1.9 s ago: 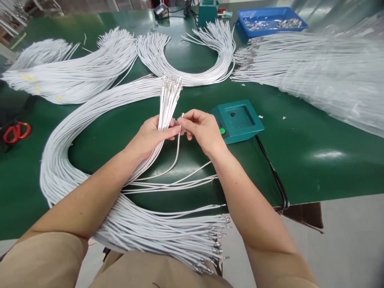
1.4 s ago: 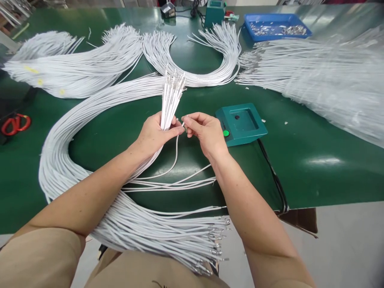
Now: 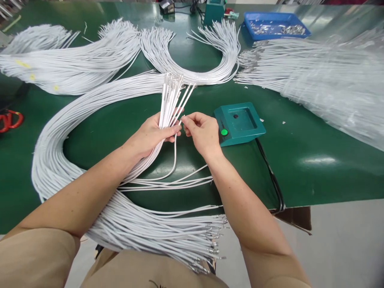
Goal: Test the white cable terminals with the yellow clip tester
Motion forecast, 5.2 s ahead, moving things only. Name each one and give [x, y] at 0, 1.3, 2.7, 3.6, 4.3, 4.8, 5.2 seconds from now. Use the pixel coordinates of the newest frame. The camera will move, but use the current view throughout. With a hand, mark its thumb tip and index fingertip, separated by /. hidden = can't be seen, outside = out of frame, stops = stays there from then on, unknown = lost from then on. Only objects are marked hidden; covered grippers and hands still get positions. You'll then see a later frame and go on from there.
bundle of white cables: [166, 118] [164, 119] [170, 124] [164, 119] [173, 122] [167, 117] [166, 118]
single white cable: [175, 154] [176, 154] [178, 157] [172, 161] hidden hidden hidden
single white cable: hidden hidden hidden hidden [173, 143] [176, 153] [175, 154]
left hand: [183, 129]/[182, 112] [181, 131]/[182, 112] [183, 136]/[183, 122] [177, 130]/[176, 118] [186, 133]/[183, 128] [185, 130]/[176, 122] [185, 129]/[176, 122]
right hand: [182, 116]/[183, 125] [185, 119]/[186, 121] [206, 124]/[200, 127] [160, 153]/[161, 156] [197, 101]/[199, 111] [173, 121]/[181, 122] [179, 111]/[184, 116]

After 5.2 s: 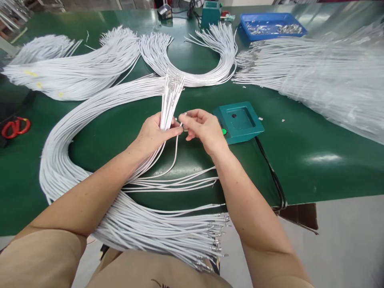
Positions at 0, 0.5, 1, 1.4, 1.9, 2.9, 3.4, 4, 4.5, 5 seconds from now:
bundle of white cables: [166, 119] [166, 119] [168, 121] [166, 119] [165, 121] [167, 121] [170, 124] [173, 126] [166, 122] [167, 121]
single white cable: [176, 154] [177, 153] [178, 155] [177, 153] [175, 154] [175, 156] [179, 157] [180, 158] [173, 161] hidden
left hand: [185, 130]/[176, 123] [184, 129]/[176, 123] [186, 131]/[180, 126] [183, 129]/[176, 123] [182, 129]/[175, 124] [181, 132]/[182, 119] [186, 135]/[184, 123] [186, 137]/[184, 126] [180, 132]/[179, 121] [183, 130]/[179, 121]
right hand: [178, 112]/[183, 117] [183, 116]/[187, 123] [188, 107]/[183, 119] [183, 114]/[182, 117] [187, 105]/[180, 117] [190, 124]/[189, 124] [203, 125]/[196, 124] [201, 117]/[194, 112] [160, 162]/[166, 164] [186, 117]/[186, 124]

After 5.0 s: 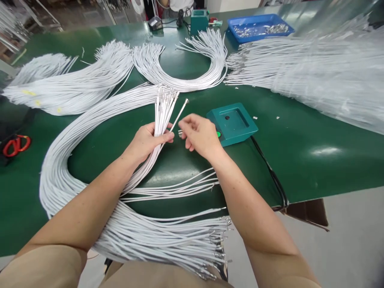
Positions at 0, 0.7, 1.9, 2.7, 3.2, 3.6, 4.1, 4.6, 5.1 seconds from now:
bundle of white cables: [160, 128] [159, 128] [158, 128] [159, 127] [165, 130] [168, 131] [158, 128] stops
single white cable: [172, 128] [174, 159] [173, 160] [172, 159] [177, 161] [179, 161] [173, 166] hidden hidden
left hand: [176, 136]/[172, 127] [177, 135]/[169, 132] [176, 135]/[168, 133] [173, 134]/[173, 123] [180, 139]/[177, 129] [180, 141]/[179, 132] [172, 138]/[171, 125] [173, 131]/[172, 126] [180, 136]/[171, 134]
right hand: [178, 123]/[179, 130] [170, 124]/[175, 126] [174, 119]/[173, 126] [178, 127]/[177, 126] [197, 128]/[191, 132] [195, 127]/[190, 128] [157, 156]/[159, 159] [160, 169]/[170, 175] [169, 125]/[174, 130]

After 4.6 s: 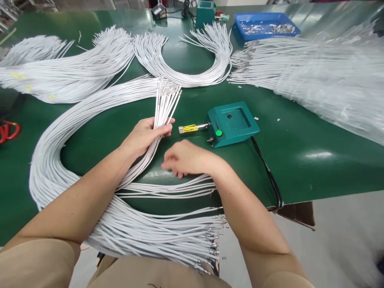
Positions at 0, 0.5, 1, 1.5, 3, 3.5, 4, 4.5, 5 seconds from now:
bundle of white cables: [160, 122] [162, 123] [159, 123] [157, 122] [155, 122] [159, 122] [165, 125] stops
left hand: [175, 126]/[174, 121] [181, 132]/[172, 129] [179, 133]/[169, 127] [179, 128]/[167, 125] [177, 128]/[165, 124] [176, 128]/[178, 117] [181, 135]/[179, 123] stops
right hand: [159, 165]/[169, 171] [171, 119]/[176, 125] [181, 105]/[183, 116] [175, 116]/[173, 119] [183, 116]/[179, 117] [180, 122]/[177, 131] [200, 126]/[194, 129] [196, 121]/[188, 122] [184, 124]/[182, 129]

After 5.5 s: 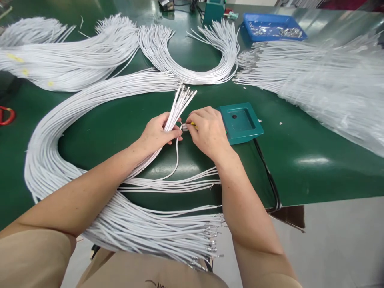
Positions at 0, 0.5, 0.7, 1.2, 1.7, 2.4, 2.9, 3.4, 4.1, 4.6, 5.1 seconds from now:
bundle of white cables: [171, 122] [171, 122] [173, 123] [167, 121] [166, 115] [166, 118] stops
single white cable: [178, 156] [178, 156] [179, 156] [176, 155] [170, 182] hidden hidden hidden hidden hidden hidden
left hand: [183, 133]/[181, 122] [184, 134]/[179, 122] [184, 136]/[181, 125] [179, 134]/[177, 121] [179, 120]/[178, 116] [187, 128]/[176, 122] [186, 132]/[177, 125] [184, 129]/[176, 122] [184, 128]/[176, 122] [183, 128]/[182, 113] [184, 130]/[183, 118]
right hand: [191, 122]/[187, 125] [205, 122]/[197, 127] [204, 122]/[197, 127] [179, 128]/[174, 132] [167, 173]/[173, 178] [177, 119]/[180, 120] [184, 111]/[187, 116] [186, 112]/[192, 124] [187, 109]/[181, 116] [187, 116]/[184, 125] [201, 124]/[195, 123]

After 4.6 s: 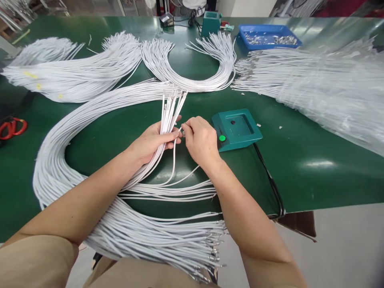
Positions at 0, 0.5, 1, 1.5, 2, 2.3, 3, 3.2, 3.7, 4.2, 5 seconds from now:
bundle of white cables: [166, 126] [168, 128] [170, 129] [174, 131] [171, 131] [164, 127] [170, 131] [166, 127] stops
single white cable: hidden hidden hidden hidden hidden hidden [174, 146] [177, 153] [170, 153] [177, 158] [178, 158]
left hand: [182, 135]/[181, 120] [184, 137]/[183, 125] [186, 140]/[184, 129] [182, 141]/[182, 135] [182, 141]/[182, 134] [178, 136]/[177, 123] [184, 142]/[180, 136] [185, 135]/[177, 133] [181, 136]/[173, 133] stops
right hand: [186, 123]/[184, 132] [200, 130]/[194, 130] [203, 130]/[197, 131] [205, 129]/[198, 131] [192, 124]/[190, 126] [164, 164]/[164, 166] [193, 110]/[197, 120] [181, 118]/[187, 130] [186, 116]/[185, 123] [184, 119]/[186, 127] [187, 117]/[182, 123]

